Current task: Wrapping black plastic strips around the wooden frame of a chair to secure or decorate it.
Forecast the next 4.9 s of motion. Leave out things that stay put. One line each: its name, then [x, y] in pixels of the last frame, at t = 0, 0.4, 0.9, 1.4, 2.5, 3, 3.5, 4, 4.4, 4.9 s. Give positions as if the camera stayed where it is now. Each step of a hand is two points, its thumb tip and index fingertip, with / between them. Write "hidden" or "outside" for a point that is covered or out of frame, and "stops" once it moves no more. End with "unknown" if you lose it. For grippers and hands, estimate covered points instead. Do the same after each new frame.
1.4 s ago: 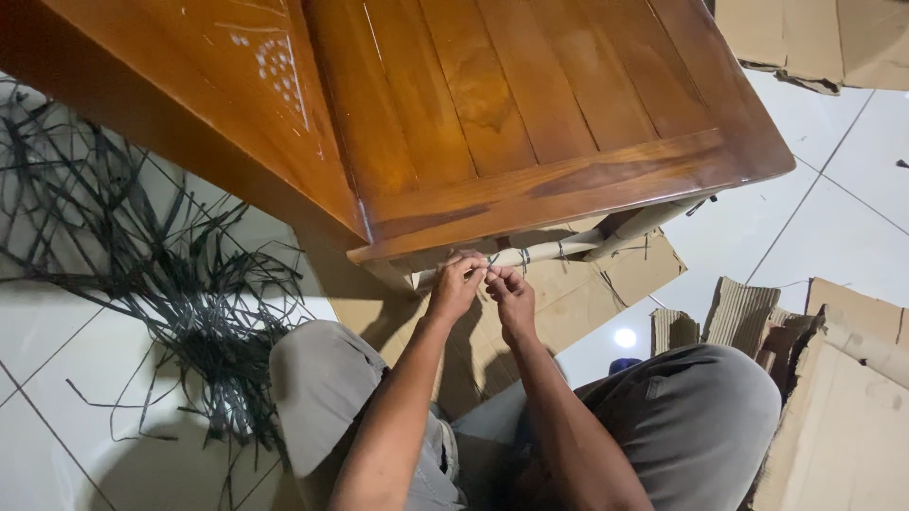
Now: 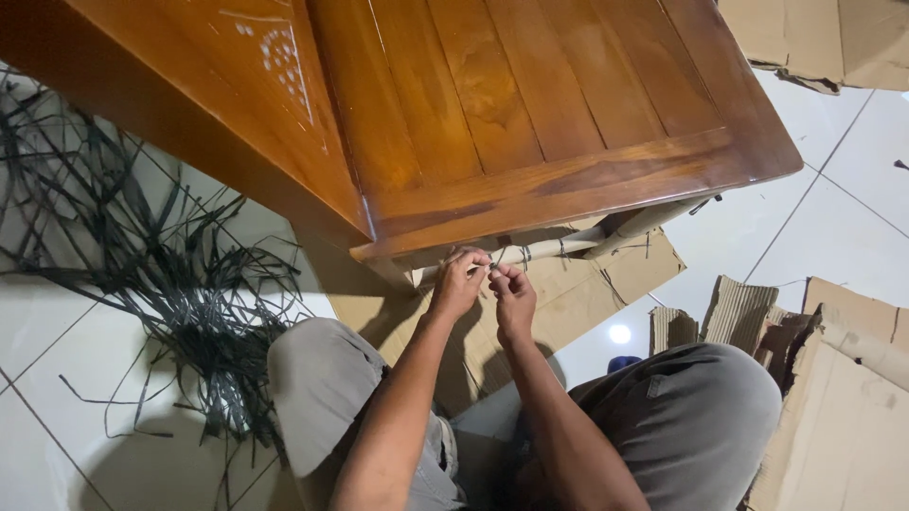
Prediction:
left hand: [486, 268]/[487, 265] [486, 270]/[495, 257] [486, 268]/[492, 267] [485, 269]/[490, 268] [487, 268]/[488, 267] [485, 266]/[488, 264] [483, 264]/[488, 260] [483, 259]/[488, 258] [460, 278]/[468, 259] [395, 343]/[396, 333]
right hand: [493, 272]/[497, 269] [494, 270]/[498, 270] [494, 268]/[502, 266] [496, 272]/[496, 267] [491, 273]/[489, 272] [499, 281]/[498, 284] [494, 290]/[492, 295] [497, 293]/[494, 297] [472, 314]/[472, 318] [418, 353]/[420, 353]

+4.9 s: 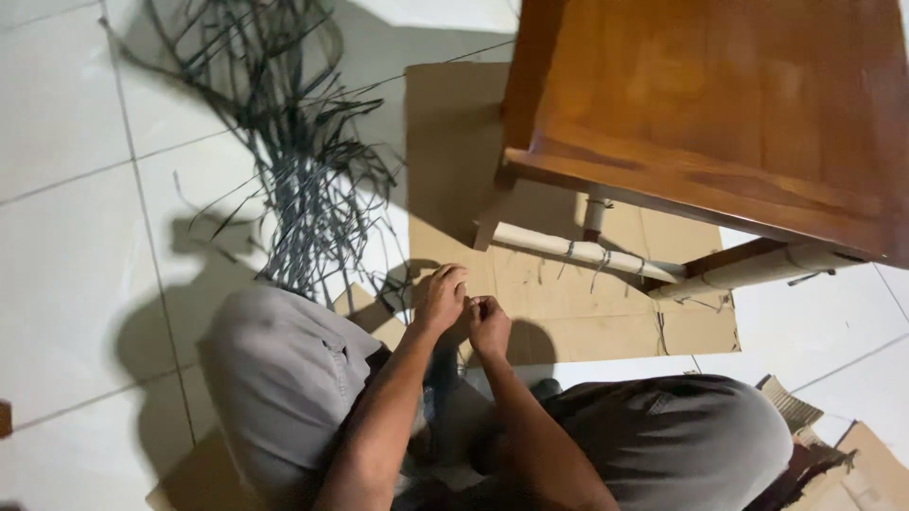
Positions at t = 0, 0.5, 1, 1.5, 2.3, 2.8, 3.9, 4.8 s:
black plastic strip: hidden hidden hidden hidden hidden hidden [414, 302] [493, 306]
left hand: [461, 286]/[466, 277] [409, 309]/[401, 300] [413, 307]/[405, 283] [412, 294]/[400, 284] [407, 285]/[394, 269] [424, 291]/[422, 289] [407, 271]/[400, 259] [485, 322]/[489, 325]
right hand: [473, 306]/[474, 307] [419, 319]/[426, 316] [451, 327]/[458, 324] [455, 324]/[462, 322] [457, 320]/[461, 319] [455, 314]/[456, 312] [466, 322]/[465, 319] [515, 278]/[502, 285]

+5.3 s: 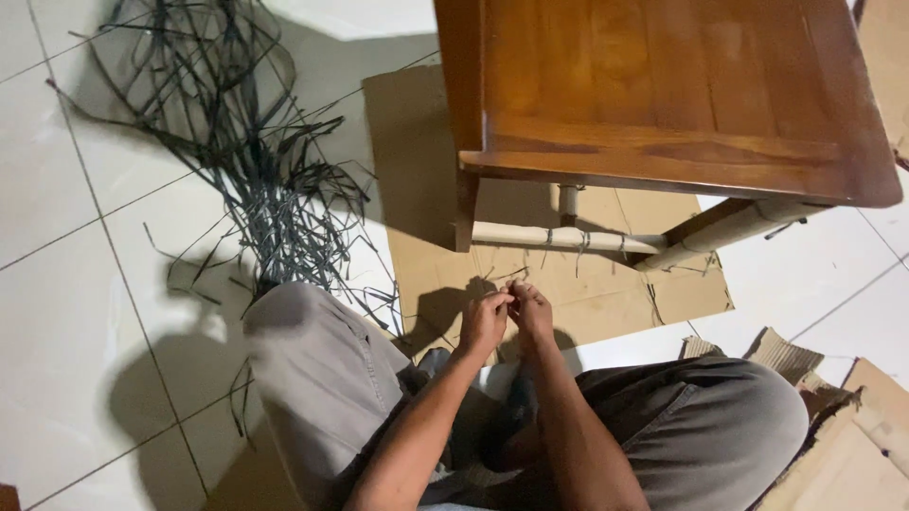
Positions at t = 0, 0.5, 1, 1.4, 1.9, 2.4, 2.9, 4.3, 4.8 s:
black plastic strip: [507, 288] [517, 274] [517, 259] [508, 260] [507, 272] [507, 272] [503, 242] [503, 217] [514, 227]
left hand: [502, 304]/[512, 302] [498, 265]/[513, 252] [497, 256]/[505, 234] [500, 242]/[498, 228] [512, 229]/[503, 247] [516, 232]/[503, 236] [509, 227]/[510, 221] [498, 235]/[505, 218] [500, 237]/[502, 225]
right hand: [516, 282]/[510, 286] [532, 281]/[527, 284] [534, 250]/[526, 259] [523, 247]/[524, 258] [514, 249]/[517, 258] [511, 252]/[516, 258] [500, 252]/[490, 249] [503, 208]/[504, 205] [543, 212]/[526, 232]

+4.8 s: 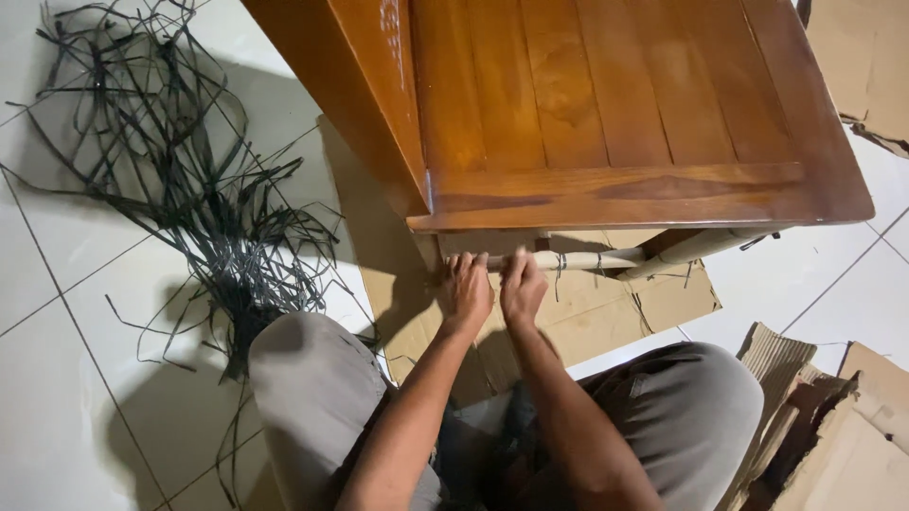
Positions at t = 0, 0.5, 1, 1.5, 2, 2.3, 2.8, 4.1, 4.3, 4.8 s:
left hand: [481, 275]/[483, 262] [481, 279]/[483, 257] [483, 276]/[485, 254] [484, 286]/[481, 278] [490, 287]/[490, 282] [489, 292]/[489, 286] [486, 296]/[490, 290] [486, 277]/[490, 277] [483, 279]/[491, 272] [478, 278]/[489, 275]
right hand: [522, 250]/[507, 270] [491, 279]/[494, 266] [487, 278]/[484, 292] [497, 298]/[493, 310] [495, 303]/[489, 313] [509, 293]/[506, 300] [487, 273]/[490, 280] [487, 284]/[483, 282] [487, 280]/[486, 285] [490, 279]/[492, 282]

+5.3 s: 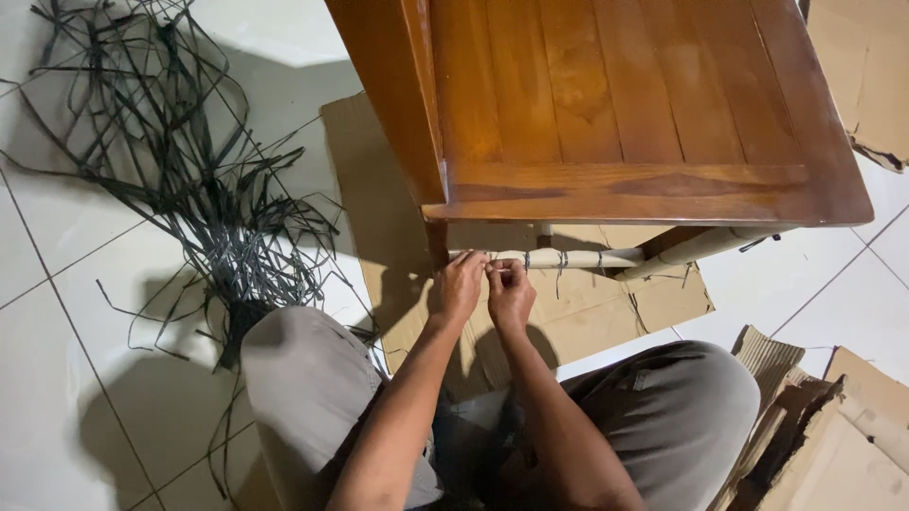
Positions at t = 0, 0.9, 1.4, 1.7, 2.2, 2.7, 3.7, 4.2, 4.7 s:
right hand: [489, 268]/[493, 268] [493, 269]/[490, 277] [490, 272]/[490, 278] [488, 271]/[489, 282] [490, 274]/[491, 282] [487, 279]/[485, 285] [487, 268]/[486, 265] stops

